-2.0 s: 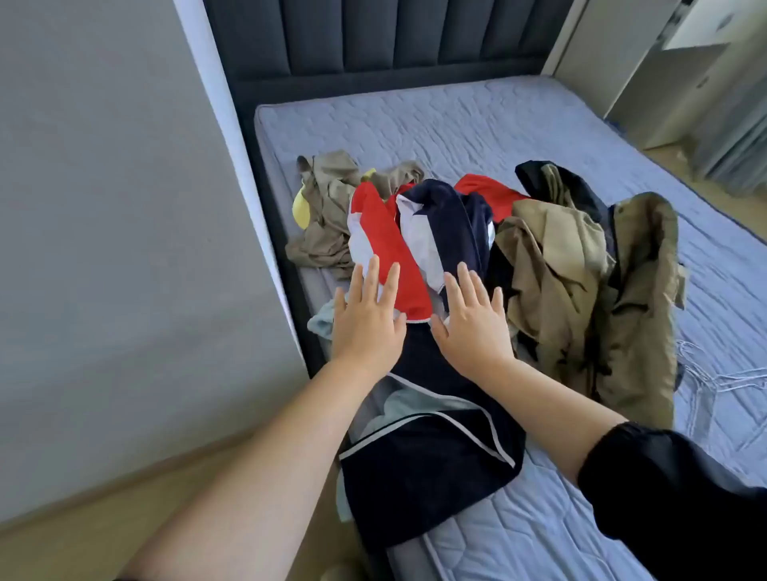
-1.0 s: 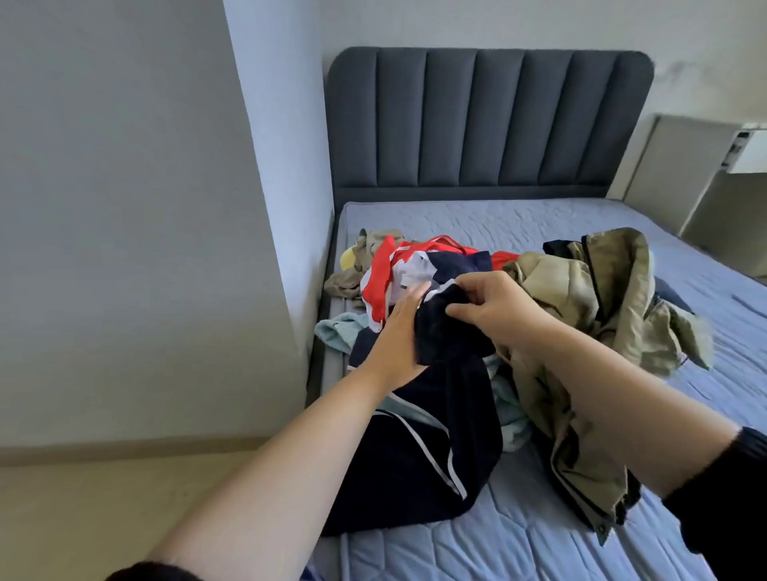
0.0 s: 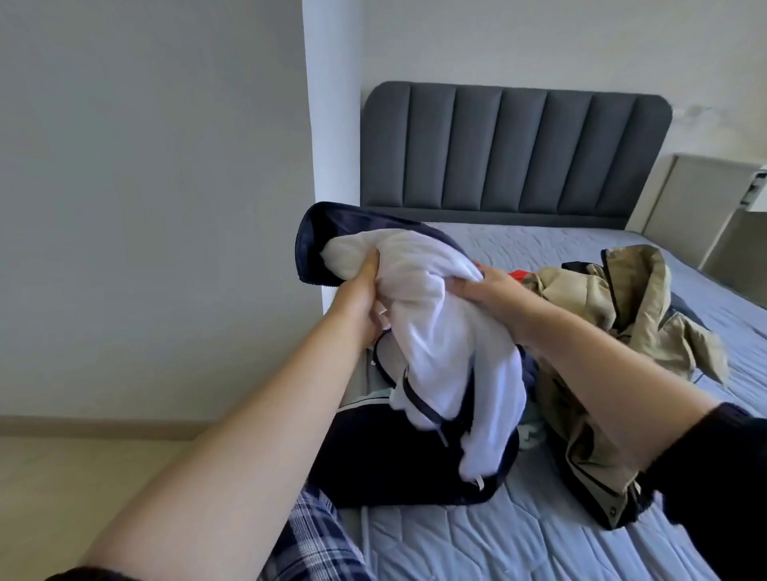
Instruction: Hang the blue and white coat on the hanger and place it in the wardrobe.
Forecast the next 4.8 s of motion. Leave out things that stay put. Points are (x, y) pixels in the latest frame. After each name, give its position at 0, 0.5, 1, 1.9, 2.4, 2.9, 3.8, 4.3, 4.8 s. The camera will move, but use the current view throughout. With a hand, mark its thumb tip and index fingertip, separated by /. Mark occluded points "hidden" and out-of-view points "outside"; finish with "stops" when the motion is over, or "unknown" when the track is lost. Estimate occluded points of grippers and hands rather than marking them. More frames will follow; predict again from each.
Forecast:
navy blue and white zip-up coat: (437, 335) (449, 461) (467, 512) (467, 504) (458, 508) (458, 512) (456, 427) (433, 287) (397, 274)
left hand: (375, 243)/(394, 271) (403, 374)/(388, 367) (428, 461)/(456, 430) (424, 419)/(421, 409) (409, 398)/(398, 404) (397, 398)/(399, 382) (364, 295)/(383, 283) (312, 81)/(323, 86) (310, 72)/(340, 48)
right hand: (436, 281)/(440, 288) (461, 381)/(467, 356) (463, 385)/(479, 384) (505, 376)/(487, 366) (443, 428)/(437, 406) (467, 424)/(456, 415) (491, 292)/(484, 289) (522, 95)/(516, 101) (531, 83)/(513, 89)

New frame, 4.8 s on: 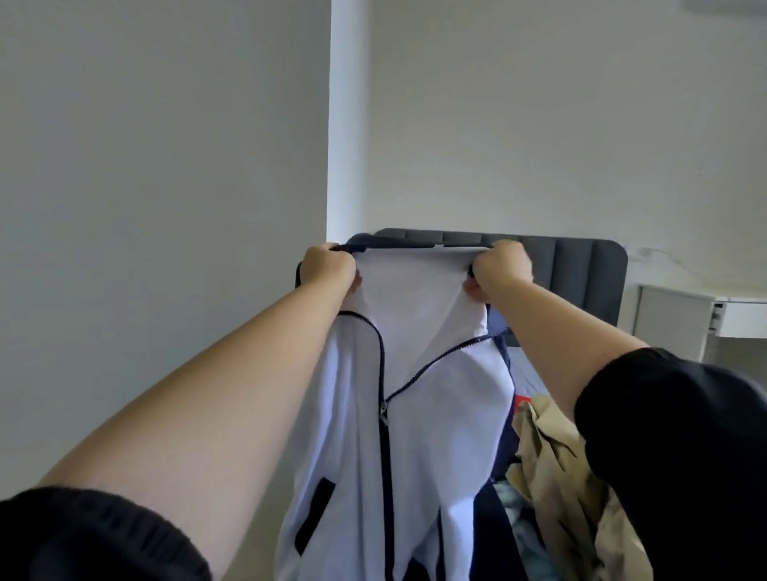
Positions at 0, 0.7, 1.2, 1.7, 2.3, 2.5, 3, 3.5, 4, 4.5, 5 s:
navy blue and white zip-up coat: (395, 413) (388, 453) (418, 387) (441, 552) (438, 572) (430, 569) (415, 580) (429, 579) outside outside outside
left hand: (332, 266)/(355, 253) (294, 290)/(298, 291) (335, 165)/(315, 195) (353, 399)/(349, 398) (388, 518)/(380, 478) outside/(346, 558) outside/(347, 578) outside outside outside outside
right hand: (491, 271)/(478, 276) (475, 288)/(487, 294) (550, 157)/(556, 172) (499, 393)/(507, 385) (434, 490)/(440, 457) (411, 578)/(430, 532) outside/(415, 549) outside outside outside outside

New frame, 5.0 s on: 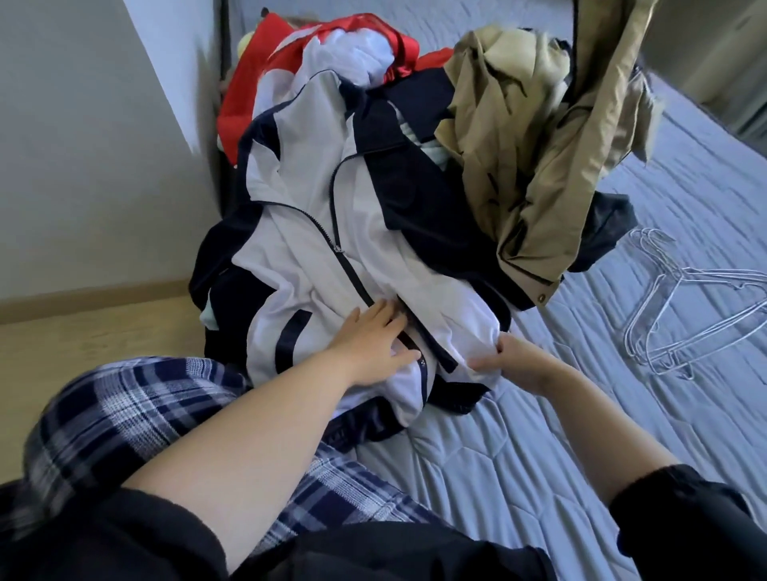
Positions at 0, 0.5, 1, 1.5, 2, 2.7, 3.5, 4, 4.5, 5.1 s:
navy blue and white zip-up coat: (350, 270) (359, 276) (357, 275) (360, 284) (366, 268) (362, 286) (352, 274) stops
white wire hanger: hidden hidden hidden hidden hidden hidden (708, 307) (703, 313) (639, 327) (650, 394)
left hand: (415, 348)/(403, 310) (404, 360)/(407, 322) (392, 338)/(393, 303) (383, 312)/(377, 274) (375, 296)/(365, 258) (308, 278)/(292, 247) (492, 364)/(501, 329) (491, 369)/(503, 342) (460, 358)/(476, 347) (459, 343)/(470, 340)
right hand: (466, 367)/(475, 367) (500, 356)/(505, 370) (458, 281)/(453, 268) (464, 274)/(466, 272) (542, 52)/(543, 9) (417, 254)/(418, 226) (592, 350)/(608, 336) (604, 355)/(597, 357) (532, 324)/(536, 347) (553, 324)/(553, 329)

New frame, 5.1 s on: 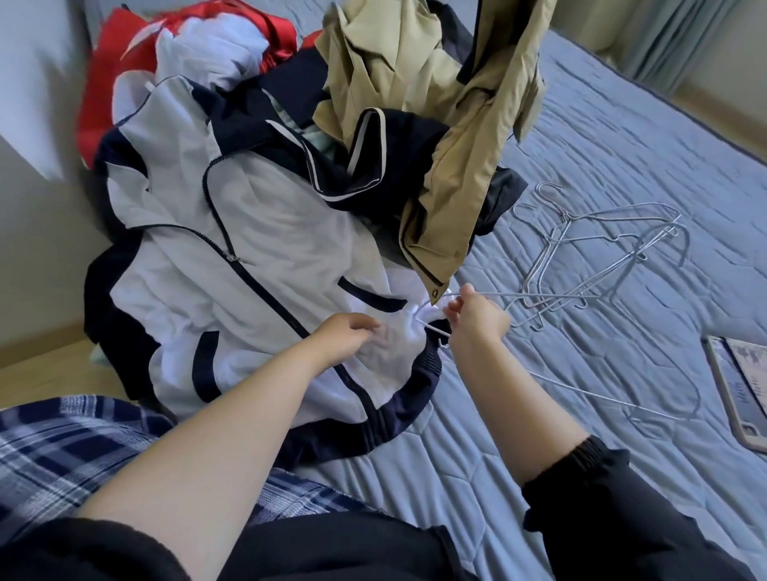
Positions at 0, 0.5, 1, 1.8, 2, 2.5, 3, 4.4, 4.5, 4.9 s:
white wire hanger: (545, 341) (433, 318) (298, 160) (198, 116) (188, 121) (205, 85) (256, 167) (113, 189) (119, 190) (70, 187)
left hand: (372, 328)/(383, 323) (275, 296)/(285, 309) (140, 264)/(153, 263) (149, 230)/(158, 220) (145, 214)/(149, 202) (113, 207)/(130, 209) (86, 240)/(93, 243) (64, 206)/(73, 222) (63, 205)/(70, 225) (31, 198)/(28, 218)
right hand: (459, 291)/(458, 296) (327, 269)/(323, 278) (216, 139)/(194, 134) (223, 159)/(213, 164) (213, 161)/(215, 175) (222, 50)/(217, 52) (288, 129)/(270, 132) (244, 172)/(228, 179) (249, 175)/(238, 176) (218, 165)/(238, 139)

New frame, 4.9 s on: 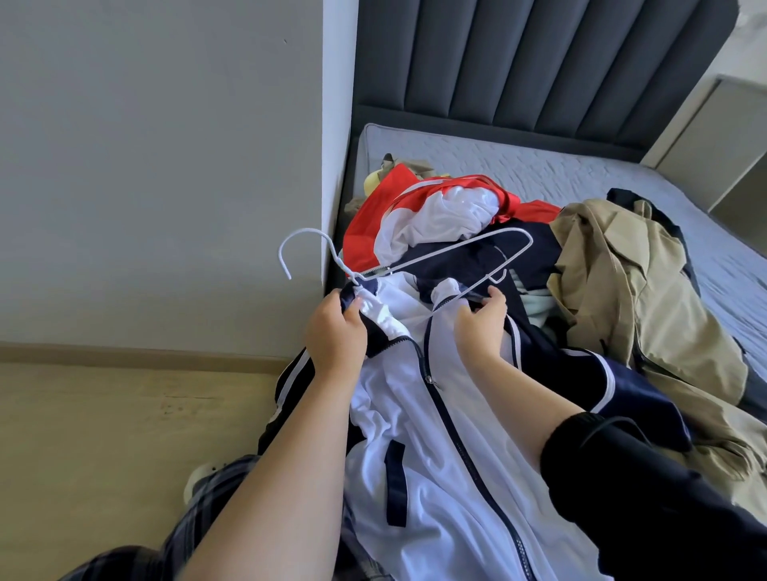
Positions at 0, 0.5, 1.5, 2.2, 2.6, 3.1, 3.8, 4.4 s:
navy blue and white zip-up coat: (446, 413) (446, 412) (457, 414) (315, 175) outside outside outside outside
white wire hanger: (395, 305) (394, 299) (405, 322) outside hidden hidden hidden outside
left hand: (351, 295)/(347, 311) (350, 296)/(348, 310) (379, 314)/(379, 328) outside unknown
right hand: (468, 306)/(485, 288) (439, 302)/(439, 310) (404, 282)/(419, 291) outside outside outside outside outside

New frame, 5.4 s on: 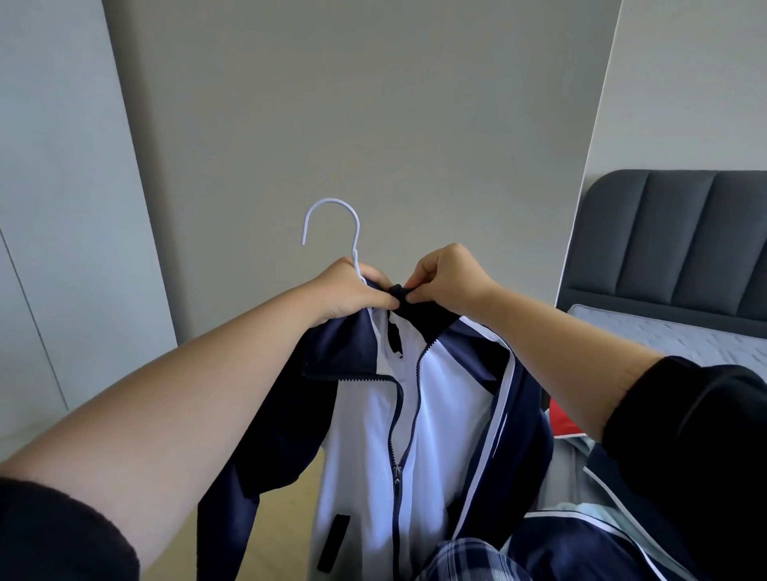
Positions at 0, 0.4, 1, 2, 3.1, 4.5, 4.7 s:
navy blue and white zip-up coat: (395, 443) (401, 432) (374, 426) (398, 406) (426, 435) (405, 459) (405, 456)
white wire hanger: (369, 317) (366, 317) (338, 310) (403, 273) (417, 315) (432, 353) (434, 354)
left hand: (396, 305)/(400, 297) (391, 298)/(388, 296) (356, 294)/(355, 291) (332, 261)/(315, 273) (366, 316)/(347, 328) (362, 300)/(379, 265) (352, 307)/(382, 289)
right hand: (409, 299)/(408, 290) (458, 323)/(483, 287) (534, 330)/(524, 328) (477, 268)/(473, 277) (499, 287)/(497, 280) (437, 311)/(446, 338) (446, 309)/(447, 314)

